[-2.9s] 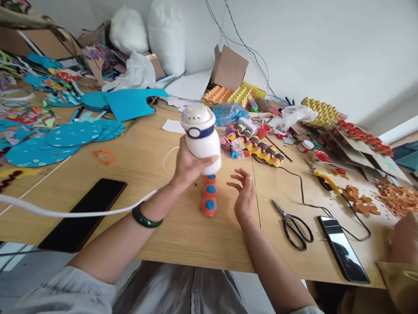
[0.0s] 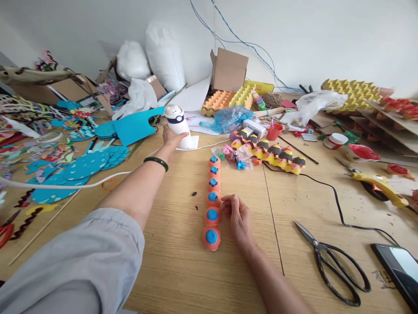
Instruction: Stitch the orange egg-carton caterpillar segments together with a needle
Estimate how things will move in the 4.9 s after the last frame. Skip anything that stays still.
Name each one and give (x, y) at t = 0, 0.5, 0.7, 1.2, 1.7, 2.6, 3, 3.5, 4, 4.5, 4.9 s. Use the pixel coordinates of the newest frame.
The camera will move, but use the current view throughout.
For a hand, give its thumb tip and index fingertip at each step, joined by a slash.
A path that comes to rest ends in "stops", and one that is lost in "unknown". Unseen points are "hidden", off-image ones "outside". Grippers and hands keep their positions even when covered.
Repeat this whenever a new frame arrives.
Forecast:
right hand: (232, 193)/(219, 201) (235, 191)/(222, 201) (240, 190)/(225, 199) (238, 188)/(224, 198) (238, 191)/(223, 199) (235, 190)/(222, 200) (233, 190)/(222, 200) (233, 190)/(221, 200) (234, 189)/(222, 201) (233, 189)/(222, 200) (242, 185)/(231, 194)

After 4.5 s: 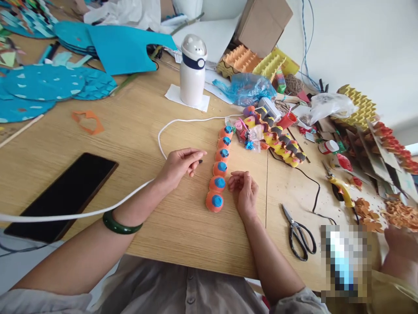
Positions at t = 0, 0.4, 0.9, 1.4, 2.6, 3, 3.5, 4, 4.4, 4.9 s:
small black clay piece: (201, 161) (201, 161) (201, 161) hidden hidden (202, 159) (213, 166) (226, 174) (237, 181) (238, 176)
left hand: (205, 153)/(205, 154) (205, 157)/(209, 159) (212, 161)/(211, 164) (210, 162)/(206, 155) (207, 155)/(212, 154) (203, 161)/(203, 161) (210, 161)/(208, 166) (237, 179)/(237, 172) (237, 183)/(238, 183) (232, 175)/(234, 171)
right hand: (249, 169)/(231, 176) (257, 167)/(241, 172) (260, 165)/(244, 170) (255, 169)/(238, 174) (246, 169)/(240, 182) (247, 168)/(242, 182) (245, 170)/(241, 185) (247, 169)/(239, 186) (243, 173)/(236, 190) (244, 172)/(238, 181)

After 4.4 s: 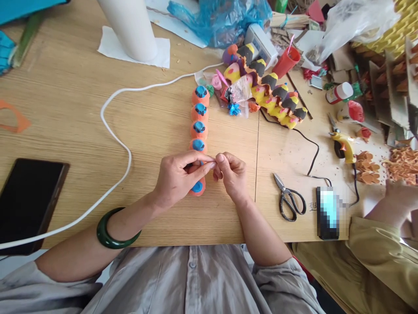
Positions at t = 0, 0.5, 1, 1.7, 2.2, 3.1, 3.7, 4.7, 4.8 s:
small black clay piece: (215, 160) (216, 154) (214, 154) (212, 157) (211, 158) (209, 155) (207, 151) (209, 155) (209, 155)
left hand: (214, 164)/(216, 164) (205, 156)/(210, 150) (197, 150)/(203, 147) (204, 155)/(208, 150) (209, 160)/(211, 158) (205, 157)/(208, 155) (204, 154)/(206, 152) (207, 158)/(208, 156) (208, 159)/(209, 157)
right hand: (218, 152)/(216, 171) (219, 150)/(217, 160) (217, 150)/(218, 161) (217, 149)/(216, 165) (221, 149)/(211, 167) (219, 149)/(206, 151) (213, 153)/(211, 154) stops

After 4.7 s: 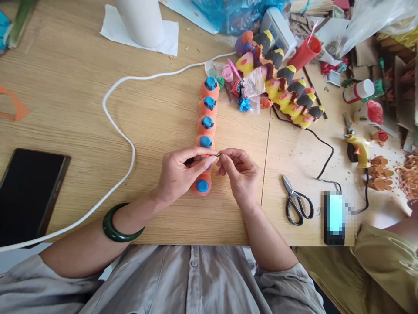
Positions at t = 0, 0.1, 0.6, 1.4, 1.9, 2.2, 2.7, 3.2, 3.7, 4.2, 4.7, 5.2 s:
left hand: (216, 158)/(217, 155) (216, 159)/(217, 156) (216, 160)/(220, 157) (216, 160)/(218, 159) (216, 158)/(219, 159) (215, 154)/(215, 157) (213, 151)/(212, 157) (211, 149)/(209, 161) (213, 153)/(213, 158) (213, 152)/(214, 157) (214, 156)/(216, 152) (213, 153)/(212, 155)
right hand: (220, 155)/(219, 154) (220, 156)/(220, 155) (222, 158)/(219, 156) (221, 160)/(217, 157) (219, 162)/(210, 159) (223, 160)/(216, 152) (220, 157)/(218, 153) (220, 158)/(217, 154) (219, 160)/(218, 154) (219, 160)/(220, 158) (219, 158)/(220, 157) (217, 160)/(216, 156)

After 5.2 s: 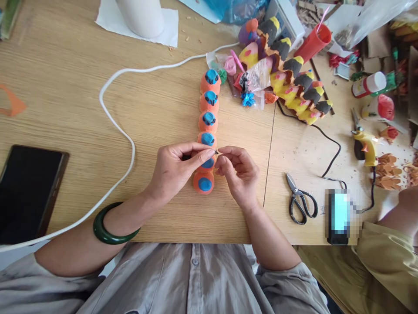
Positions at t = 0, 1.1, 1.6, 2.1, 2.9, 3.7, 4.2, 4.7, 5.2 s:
small black clay piece: (217, 153) (218, 153) (203, 140) (202, 140) (200, 136) hidden hidden hidden (221, 158)
left hand: (215, 150)/(214, 153) (217, 154)/(216, 153) (202, 141)/(202, 141) (201, 142)/(202, 141) (200, 137)/(200, 137) (204, 135)/(201, 136) (194, 127)/(195, 128) (215, 161)/(222, 117) (221, 162)/(226, 152)
right hand: (220, 158)/(218, 153) (218, 156)/(218, 157) (227, 148)/(220, 151) (228, 147)/(220, 151) (225, 147)/(218, 152) (224, 146)/(217, 151) (227, 145)/(221, 149) (214, 166)/(209, 151) (224, 158)/(219, 168)

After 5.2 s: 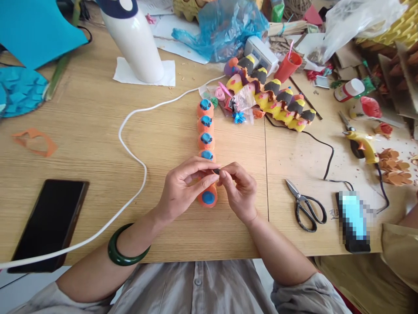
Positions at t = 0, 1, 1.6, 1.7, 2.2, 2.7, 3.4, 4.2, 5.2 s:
left hand: (217, 176)/(220, 166) (213, 173)/(218, 167) (214, 172)/(217, 166) (214, 172)/(217, 167) (214, 173)/(217, 168) (206, 162)/(208, 157) (201, 159)/(210, 162) (219, 173)/(217, 168) (214, 171)/(217, 170)
right hand: (220, 171)/(217, 181) (216, 174)/(216, 172) (217, 173)/(215, 174) (217, 173)/(215, 172) (216, 172)/(215, 174) (224, 162)/(221, 167) (222, 164)/(220, 168) (216, 171)/(211, 175) (217, 168)/(213, 182)

